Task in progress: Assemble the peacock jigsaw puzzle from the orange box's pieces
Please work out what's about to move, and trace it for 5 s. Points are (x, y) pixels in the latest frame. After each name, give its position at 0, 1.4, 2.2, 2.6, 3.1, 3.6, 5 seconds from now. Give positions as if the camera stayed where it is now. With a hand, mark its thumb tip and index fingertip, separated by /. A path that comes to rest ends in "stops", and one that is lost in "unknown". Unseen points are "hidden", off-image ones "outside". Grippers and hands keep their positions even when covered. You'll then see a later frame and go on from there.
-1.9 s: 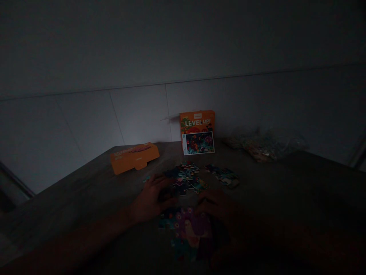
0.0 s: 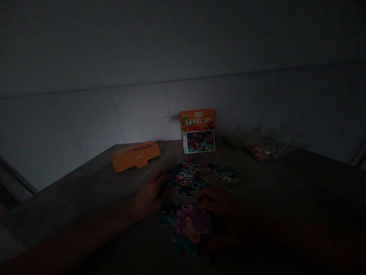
blue and teal puzzle piece: (168, 182) (152, 169) (176, 180) hidden hidden hidden hidden
left hand: (170, 187)/(174, 178) (157, 166)/(149, 160) (178, 199)/(184, 185) (178, 198)/(177, 180) (178, 210)/(189, 199) (178, 204)/(186, 190) (176, 201)/(184, 191)
right hand: (212, 258)/(194, 212) (209, 245)/(195, 212) (207, 242)/(195, 212) (207, 242)/(195, 212) (204, 224)/(197, 203) (204, 201)/(200, 185) (206, 202)/(203, 184)

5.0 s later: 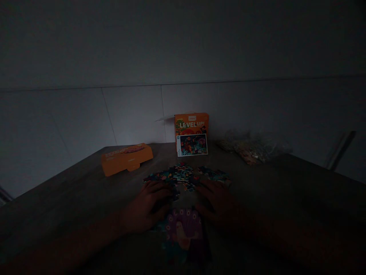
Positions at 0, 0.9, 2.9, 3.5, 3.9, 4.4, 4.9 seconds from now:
right hand: (197, 207)/(195, 189) (198, 208)/(194, 190) (351, 232)/(342, 210) (290, 199)/(273, 188) (204, 192)/(199, 190) (202, 197)/(197, 197) (202, 196)/(197, 195)

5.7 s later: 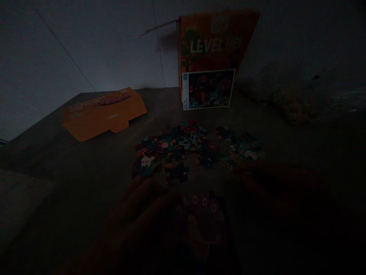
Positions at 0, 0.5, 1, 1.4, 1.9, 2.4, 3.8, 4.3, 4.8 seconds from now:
blue puzzle piece with yellow marks: hidden hidden hidden hidden hidden hidden (177, 141) (198, 179) (198, 182)
right hand: (239, 175)/(230, 173) (232, 183)/(220, 183) (225, 193)/(220, 195) (219, 179)/(217, 185) (218, 189)/(210, 180) (224, 192)/(213, 185) (216, 185)/(209, 183) (212, 187)/(201, 165) (208, 183)/(199, 165)

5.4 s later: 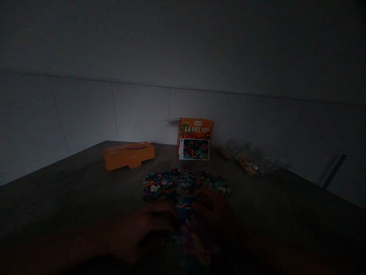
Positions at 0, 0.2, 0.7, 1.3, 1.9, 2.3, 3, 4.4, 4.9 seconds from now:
blue puzzle piece with yellow marks: (185, 204) (184, 205) (188, 204) (189, 204) (192, 205) (191, 205) (191, 210) (188, 212) (187, 210)
left hand: (157, 245)/(182, 242) (157, 246)/(183, 240) (162, 246)/(193, 238) (163, 242)/(190, 240) (158, 243)/(187, 223) (158, 241)/(188, 221) (159, 240)/(190, 221) (163, 242)/(177, 228) (166, 238)/(180, 219)
right hand: (192, 206)/(191, 201) (194, 204)/(192, 199) (195, 205)/(192, 198) (195, 209)/(192, 199) (197, 205)/(190, 199) (197, 206)/(189, 196) (197, 209)/(189, 211) (198, 211)/(190, 212) (200, 211)/(194, 216)

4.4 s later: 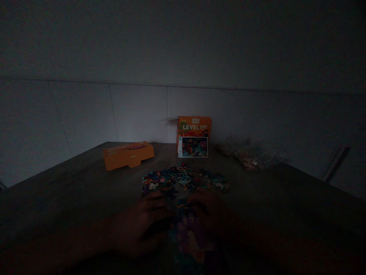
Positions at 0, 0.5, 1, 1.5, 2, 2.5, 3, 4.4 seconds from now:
puzzle piece with white figure: (152, 186) (152, 186) (152, 186) (152, 186) (152, 186) (154, 187) (155, 187) (171, 205)
left hand: (161, 236)/(175, 223) (164, 233)/(177, 215) (163, 232)/(177, 217) (162, 232)/(178, 219) (163, 226)/(171, 227) (151, 182)/(149, 180) (158, 192)/(152, 189) (159, 208)/(169, 204)
right hand: (196, 206)/(188, 208) (198, 207)/(192, 211) (205, 209)/(200, 214) (205, 208)/(200, 213) (201, 213)/(200, 220) (203, 214)/(196, 221) (202, 213)/(194, 220) (193, 227)/(177, 215)

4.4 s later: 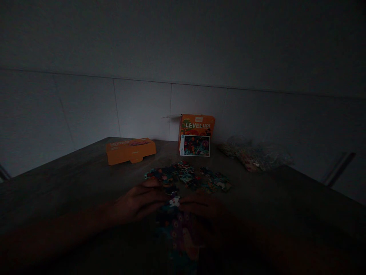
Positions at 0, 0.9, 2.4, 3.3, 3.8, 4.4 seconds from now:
puzzle piece with white figure: (174, 201) (171, 201) (175, 218) (194, 180) (195, 182) (196, 182)
left hand: (161, 204)/(171, 200) (161, 200)/(171, 191) (167, 220)/(179, 213) (169, 212)/(180, 197) (168, 219)/(180, 209) (157, 185)/(157, 171)
right hand: (194, 224)/(179, 211) (191, 221)/(178, 213) (192, 217)/(182, 214) (198, 197)/(189, 184) (193, 202)/(188, 186) (195, 207)/(190, 206)

